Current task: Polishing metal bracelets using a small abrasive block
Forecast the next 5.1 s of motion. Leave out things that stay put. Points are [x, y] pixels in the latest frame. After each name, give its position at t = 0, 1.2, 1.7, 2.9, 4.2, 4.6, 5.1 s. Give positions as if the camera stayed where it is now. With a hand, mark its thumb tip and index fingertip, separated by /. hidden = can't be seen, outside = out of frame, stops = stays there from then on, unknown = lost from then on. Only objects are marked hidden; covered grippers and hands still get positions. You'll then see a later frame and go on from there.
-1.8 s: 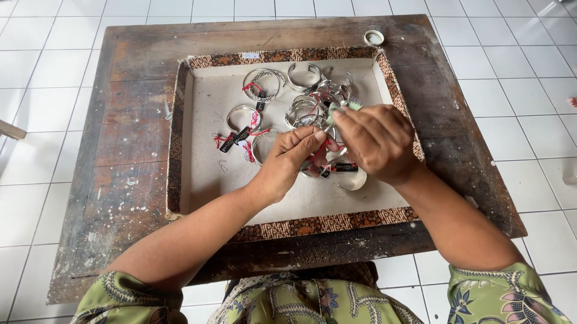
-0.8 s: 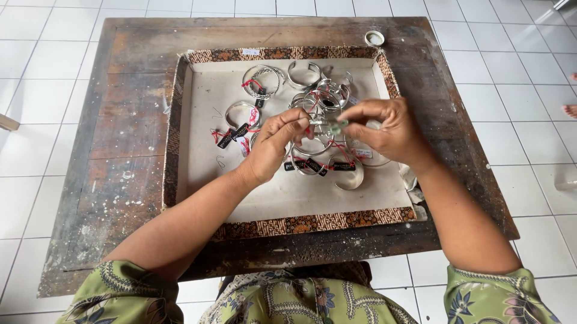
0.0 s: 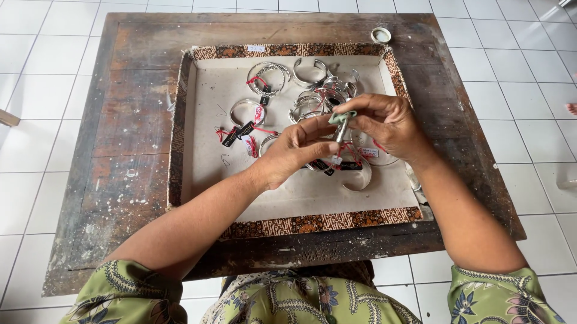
silver bangle with red tag string: [341, 133] [334, 141] [329, 141] [337, 135] [331, 141] [323, 146] [326, 141]
small green polishing pad: [341, 117] [327, 114] [325, 115] [337, 105] [328, 113] [327, 123] [331, 119]
left hand: [342, 149]/[342, 118] [338, 163]/[334, 127] [337, 159]/[334, 125] [338, 167]/[326, 108] [338, 160]/[338, 124] [332, 156]/[333, 126] [335, 151]/[333, 105]
right hand: [344, 121]/[338, 110] [343, 124]/[328, 111] [343, 127]/[321, 119] [349, 114]/[338, 103] [339, 127]/[325, 119] [331, 144]/[313, 137] [330, 144]/[317, 131]

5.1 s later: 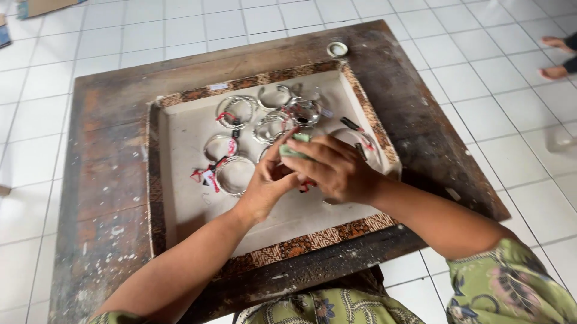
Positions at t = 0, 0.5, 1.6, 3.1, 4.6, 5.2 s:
silver bangle with red tag string: [299, 164] [301, 159] hidden [312, 168] stops
left hand: [308, 174]/[299, 130] [306, 177]/[300, 143] [311, 178]/[302, 145] [320, 192]/[307, 148] [322, 193]/[309, 145] [319, 194]/[307, 153]
right hand: [299, 170]/[284, 161] [306, 146]/[289, 135] [301, 167]/[279, 161] [310, 147]/[297, 144] [310, 149]/[300, 147] [307, 145]/[295, 141]

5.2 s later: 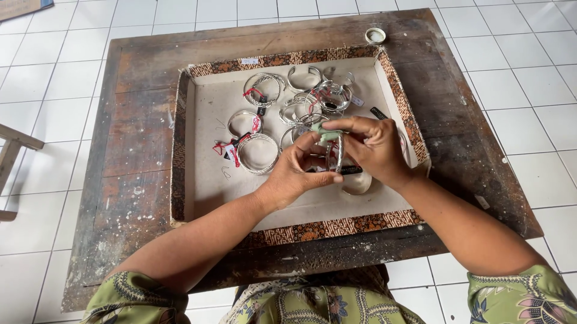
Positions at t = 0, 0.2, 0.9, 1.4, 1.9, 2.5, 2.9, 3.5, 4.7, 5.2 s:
left hand: [340, 182]/[333, 139] [342, 179]/[333, 136] [345, 184]/[337, 132] [341, 169]/[341, 150] [344, 180]/[341, 145] [347, 176]/[342, 141] [344, 179]/[336, 146] [344, 176]/[342, 139] [347, 182]/[315, 104] [306, 131]/[333, 132]
right hand: [337, 130]/[325, 125] [334, 134]/[325, 122] [337, 133]/[326, 126] [341, 137]/[328, 130] [347, 136]/[334, 124] [348, 128]/[338, 121] [343, 134]/[327, 127] [340, 138]/[323, 133] [334, 131]/[333, 123] [344, 132]/[339, 123]

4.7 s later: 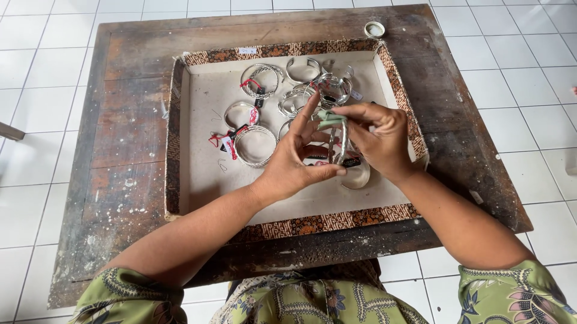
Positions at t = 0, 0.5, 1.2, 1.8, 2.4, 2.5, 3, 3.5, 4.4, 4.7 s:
silver bangle with red tag string: [341, 142] [334, 145] [333, 155] [332, 154] [330, 150] [330, 155] [334, 143] [332, 137] [324, 129] [330, 122]
small green polishing pad: [331, 118] [331, 117] [322, 130] [318, 135] [316, 131] [320, 129] [331, 114] [325, 122] [335, 128] [347, 117]
left hand: [348, 173]/[316, 93] [307, 121]/[333, 123] [337, 150]/[336, 134] [333, 153]/[332, 130] [328, 154]/[328, 131] [328, 164]/[332, 147] [323, 132]/[330, 115] [333, 132]/[325, 126] [305, 124]/[317, 116] [318, 122]/[324, 124]
right hand: [335, 121]/[334, 113] [346, 122]/[341, 113] [336, 132]/[331, 124] [320, 138]/[321, 129] [319, 133]/[322, 125] [334, 132]/[331, 126] [340, 120]/[340, 111] [334, 126]/[328, 120] [339, 131]/[342, 115] [351, 116]/[354, 105]

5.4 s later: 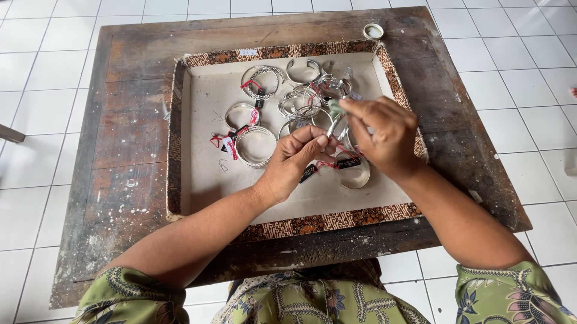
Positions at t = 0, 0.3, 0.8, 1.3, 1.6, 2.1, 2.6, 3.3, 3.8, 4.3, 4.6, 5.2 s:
silver bangle with red tag string: [334, 128] [329, 133] [342, 135] [342, 147] [341, 146] [340, 145] [335, 140] [338, 143] [338, 134] [341, 142] [340, 138] [341, 124]
small green polishing pad: [336, 110] [325, 116] [350, 129] [351, 146] [346, 142] [338, 135] [329, 129] [325, 136] [341, 129] [333, 135] [330, 129] [340, 124]
left hand: [326, 137]/[335, 139] [324, 138]/[333, 144] [328, 147]/[334, 152] [337, 156]/[344, 164] [335, 157]/[341, 163] [335, 154]/[343, 159] [332, 148]/[340, 155] [336, 153]/[341, 159] [337, 152]/[341, 162] [335, 151]/[341, 160] [336, 148]/[346, 151] [337, 149]/[344, 151]
right hand: [352, 112]/[342, 102] [340, 120]/[331, 115] [362, 130]/[349, 120] [346, 131]/[337, 139] [320, 144]/[335, 148] [347, 124]/[347, 142] [341, 122]/[325, 128] [334, 124]/[313, 117] [326, 134]/[319, 104] [338, 118]/[321, 100] [338, 115]/[321, 110] [329, 127]/[331, 91]

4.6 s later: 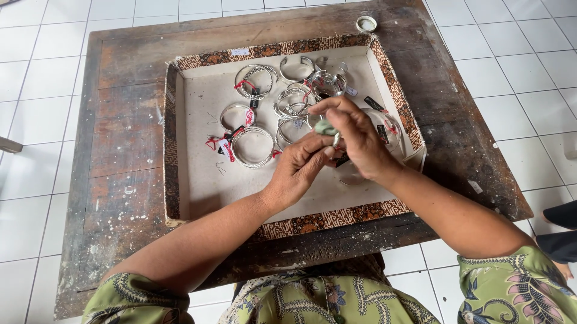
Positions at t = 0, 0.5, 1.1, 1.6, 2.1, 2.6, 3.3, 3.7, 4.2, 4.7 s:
silver bangle with red tag string: [335, 137] [336, 123] [335, 131] [346, 136] [339, 122] [335, 131] [335, 130] [331, 137] [336, 139] [339, 139]
small green polishing pad: [325, 128] [335, 123] [330, 124] [334, 123] [335, 120] [330, 119] [325, 127] [334, 119] [330, 120] [327, 124]
left hand: [332, 147]/[342, 149] [334, 148]/[341, 150] [335, 152]/[341, 155] [341, 156]/[349, 148] [334, 146]/[339, 145] [333, 147]/[339, 151] [324, 148]/[331, 146] [327, 147]/[333, 147] [337, 150]/[342, 150] [337, 154]/[343, 155]
right hand: [333, 113]/[315, 108] [324, 126]/[325, 88] [324, 128]/[316, 105] [344, 97]/[330, 118] [328, 120]/[325, 90] [337, 115]/[320, 94] [328, 141]/[321, 112] [327, 129]/[319, 110] [335, 117]/[318, 115] [341, 112]/[317, 122]

